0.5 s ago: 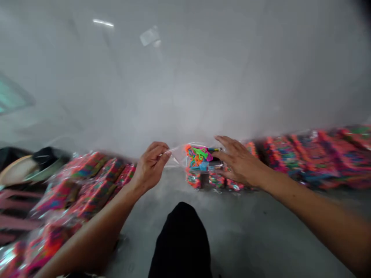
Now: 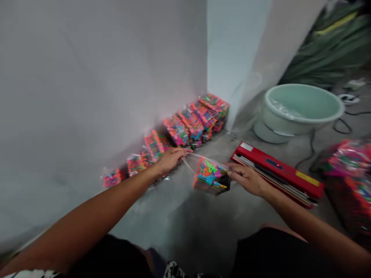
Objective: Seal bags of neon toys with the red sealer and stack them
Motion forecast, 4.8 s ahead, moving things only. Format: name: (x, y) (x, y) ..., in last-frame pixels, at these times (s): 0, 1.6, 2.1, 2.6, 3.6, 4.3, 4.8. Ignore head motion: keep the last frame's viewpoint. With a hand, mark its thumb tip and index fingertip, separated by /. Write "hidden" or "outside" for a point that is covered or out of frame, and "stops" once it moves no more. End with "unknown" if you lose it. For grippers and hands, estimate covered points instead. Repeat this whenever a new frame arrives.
clear bag of neon toys: (211, 176) (260, 194) stops
right hand: (228, 175)/(235, 185) (293, 186)/(293, 191) (290, 186)/(291, 188) (276, 169)/(276, 175) (274, 170)/(273, 175) stops

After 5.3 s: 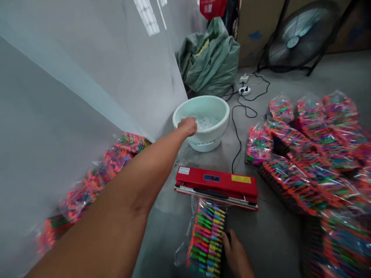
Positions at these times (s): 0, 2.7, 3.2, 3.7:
right hand: (222, 234)/(219, 236) outside outside unknown

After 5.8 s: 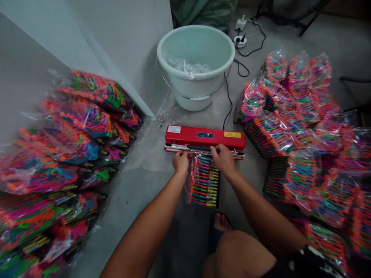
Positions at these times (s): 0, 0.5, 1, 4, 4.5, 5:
left hand: (187, 151)/(187, 152) (187, 147)/(181, 146) unknown

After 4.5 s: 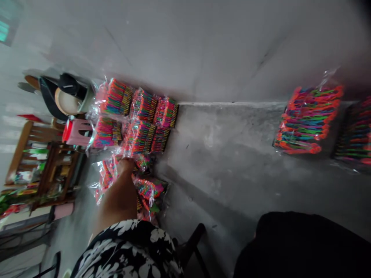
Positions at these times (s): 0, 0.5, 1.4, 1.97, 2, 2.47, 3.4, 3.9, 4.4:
clear bag of neon toys: (141, 163) (171, 158) hidden hidden hidden hidden hidden hidden hidden
left hand: (132, 159)/(131, 162) (142, 137)/(144, 141) unknown

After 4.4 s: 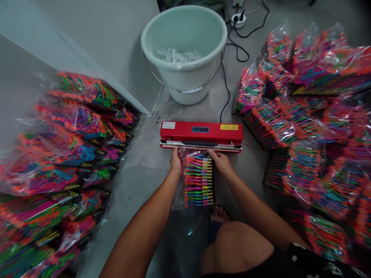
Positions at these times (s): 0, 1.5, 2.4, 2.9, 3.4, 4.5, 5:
left hand: (178, 147)/(185, 149) (182, 145)/(181, 145) (181, 143)/(179, 145) (182, 145)/(178, 141) (181, 142)/(177, 141) (207, 77)/(206, 88) (217, 140)/(218, 142)
right hand: (209, 152)/(210, 158) (222, 149)/(222, 150) (199, 146)/(203, 148) stops

